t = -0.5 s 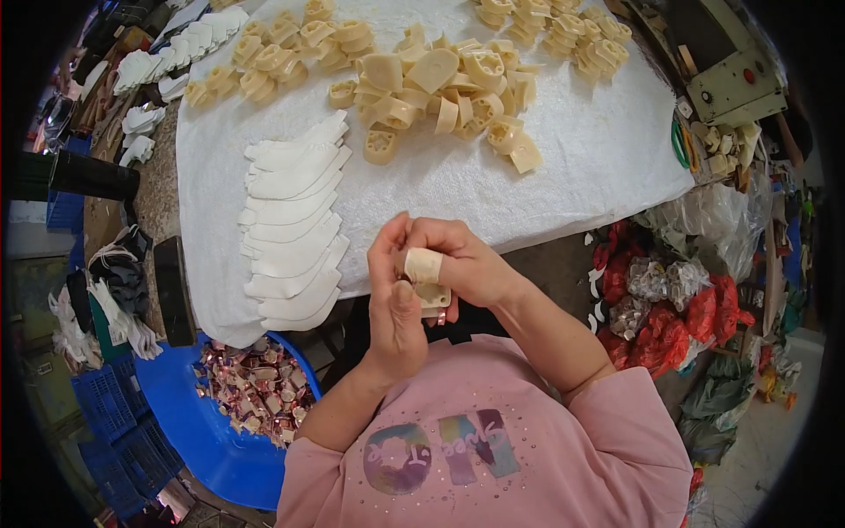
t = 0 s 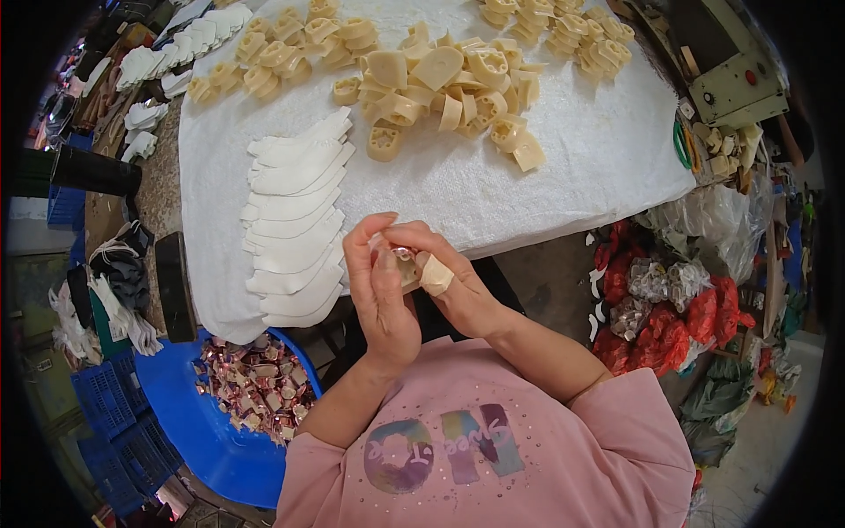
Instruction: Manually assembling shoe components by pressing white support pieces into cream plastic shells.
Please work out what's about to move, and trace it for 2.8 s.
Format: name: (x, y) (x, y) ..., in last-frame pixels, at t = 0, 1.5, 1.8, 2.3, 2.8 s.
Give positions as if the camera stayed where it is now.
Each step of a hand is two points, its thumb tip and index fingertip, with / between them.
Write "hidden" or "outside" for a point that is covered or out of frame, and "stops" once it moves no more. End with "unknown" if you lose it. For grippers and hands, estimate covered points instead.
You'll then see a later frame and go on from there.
left hand: (383, 257)/(382, 219) (429, 281)/(400, 235) (423, 279)/(408, 245) (434, 273)/(401, 252) (431, 263)/(398, 247)
right hand: (417, 266)/(384, 244) (433, 229)/(420, 236) (419, 251)/(423, 252) (426, 234)/(414, 243) (427, 243)/(408, 231)

